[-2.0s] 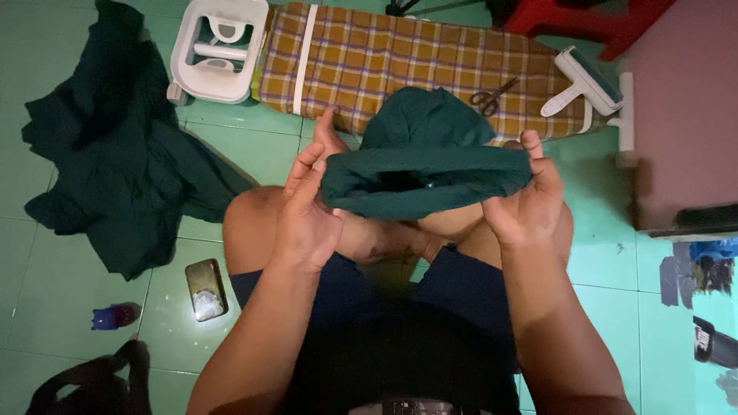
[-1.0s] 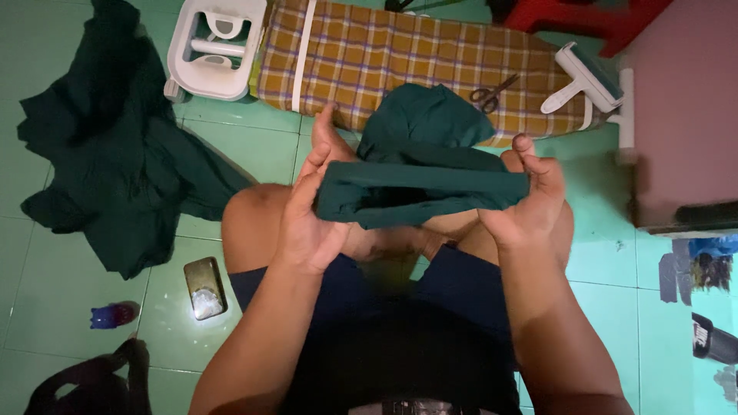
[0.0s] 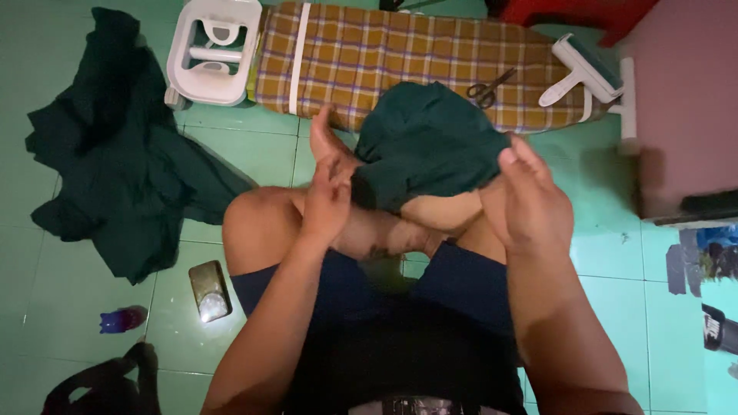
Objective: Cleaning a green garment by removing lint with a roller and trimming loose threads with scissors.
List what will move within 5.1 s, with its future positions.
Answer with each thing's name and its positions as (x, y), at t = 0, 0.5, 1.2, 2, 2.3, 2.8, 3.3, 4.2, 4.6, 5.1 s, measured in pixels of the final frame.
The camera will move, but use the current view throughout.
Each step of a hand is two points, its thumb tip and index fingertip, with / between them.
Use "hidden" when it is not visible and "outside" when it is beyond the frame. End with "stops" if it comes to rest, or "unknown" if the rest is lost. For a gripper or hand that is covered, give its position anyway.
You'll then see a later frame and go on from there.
dark green garment: (427, 144) (445, 139) (437, 142) (424, 139) (424, 142) (422, 141) (429, 152) (435, 73) (426, 64) (430, 70)
left hand: (347, 177)/(338, 153) (416, 212)/(385, 165) (420, 199)/(390, 179) (389, 176)/(381, 199) (408, 224)/(404, 218) (413, 232)/(404, 227) (413, 174)/(420, 174) (400, 23)/(405, 26) (359, 4)/(377, 11) (355, 18)/(368, 26)
right hand: (510, 158)/(509, 139) (537, 145)/(521, 108) (518, 161)/(501, 124) (397, 216)/(407, 198) (414, 216)/(415, 215) (432, 210)/(434, 204) (442, 172)/(438, 161) (470, 31)/(472, 2) (482, 35)/(486, 10) (493, 52)/(489, 32)

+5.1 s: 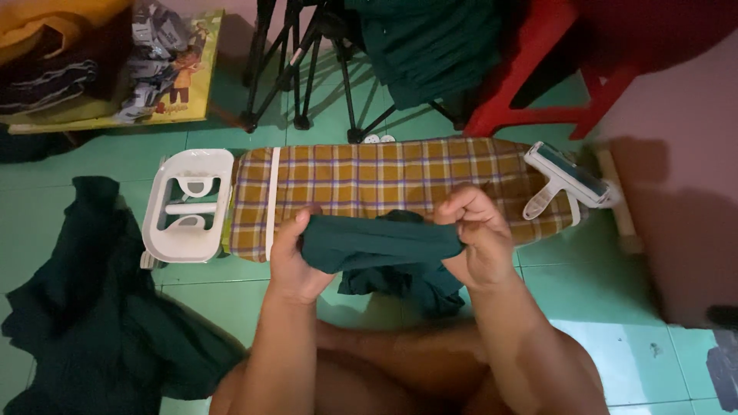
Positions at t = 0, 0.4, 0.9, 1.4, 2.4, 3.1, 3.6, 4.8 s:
dark green garment: (392, 256) (400, 258) (413, 257) (410, 263) (411, 263) (409, 258) (401, 262) (397, 260)
left hand: (307, 212)/(321, 219) (346, 217)/(349, 218) (417, 250)/(416, 239) (394, 241)/(402, 238) (396, 252)/(395, 257) (363, 265)/(360, 270) (358, 243)/(368, 260) (348, 222)/(374, 238)
right hand: (455, 229)/(447, 211) (461, 224)/(456, 206) (446, 235)/(440, 220) (442, 239)/(432, 220) (439, 232)/(432, 214) (474, 206)/(482, 202) (443, 207)/(417, 202) (442, 228)/(456, 232)

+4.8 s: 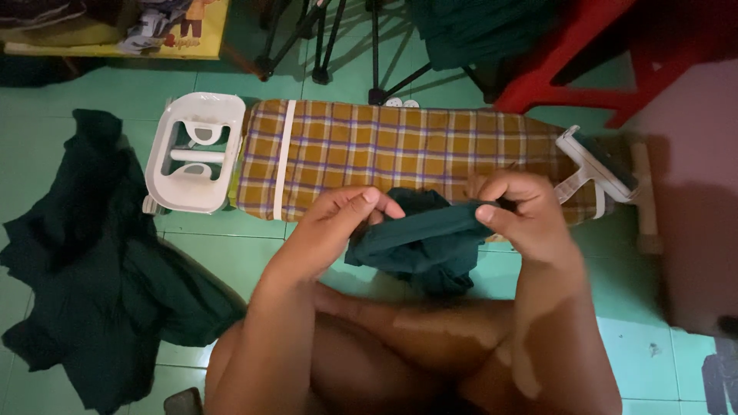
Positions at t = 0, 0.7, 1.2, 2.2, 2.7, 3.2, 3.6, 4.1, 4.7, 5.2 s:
dark green garment: (420, 239) (426, 238) (421, 246) (423, 251) (433, 244) (429, 234) (421, 226) (420, 214) (422, 200) (420, 197)
left hand: (374, 192)/(400, 212) (393, 231)/(408, 205) (402, 218)/(419, 208) (411, 214)/(415, 219) (420, 235)/(416, 241) (400, 192)/(407, 204) (363, 177)/(373, 183) (338, 177)/(354, 176) (332, 177)/(350, 172) (331, 176)/(346, 174)
right hand: (470, 209)/(485, 215) (480, 197)/(492, 205) (410, 249)/(419, 210) (428, 216)/(432, 217) (453, 189)/(452, 192) (440, 174)/(440, 172) (425, 181)/(427, 169) (478, 166)/(463, 144) (512, 165)/(513, 117) (516, 165)/(518, 119)

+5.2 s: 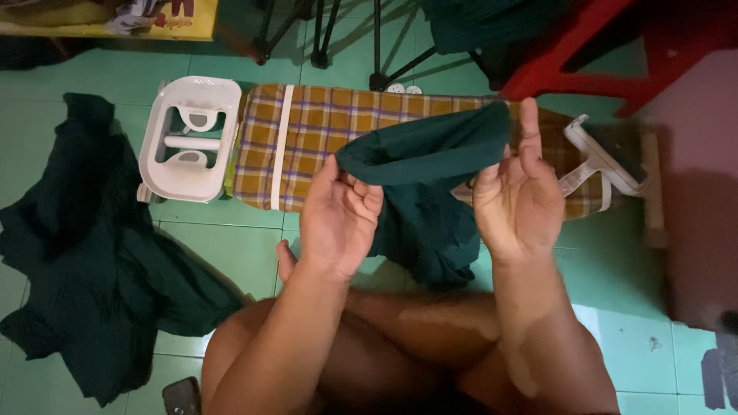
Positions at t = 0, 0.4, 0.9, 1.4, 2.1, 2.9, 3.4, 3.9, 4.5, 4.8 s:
dark green garment: (424, 187) (372, 207) (366, 221) (363, 225) (350, 197) (339, 195) (338, 187) (370, 194) (337, 191) (335, 191)
left hand: (331, 164)/(348, 162) (239, 135)/(255, 136) (184, 146)/(178, 136) (362, 213)/(350, 181) (184, 127)/(193, 128) (397, 163)/(392, 167) (325, 137)/(335, 141) (384, 160)/(376, 150) (399, 188)/(398, 163) (407, 179)/(402, 171)
right hand: (526, 154)/(529, 105) (500, 149)/(499, 127) (436, 199)/(441, 193) (416, 216)/(416, 205) (464, 190)/(461, 173) (427, 167)/(442, 125) (384, 212)/(387, 184) (436, 163)/(431, 163) (437, 168)/(442, 171) (416, 187)/(430, 193)

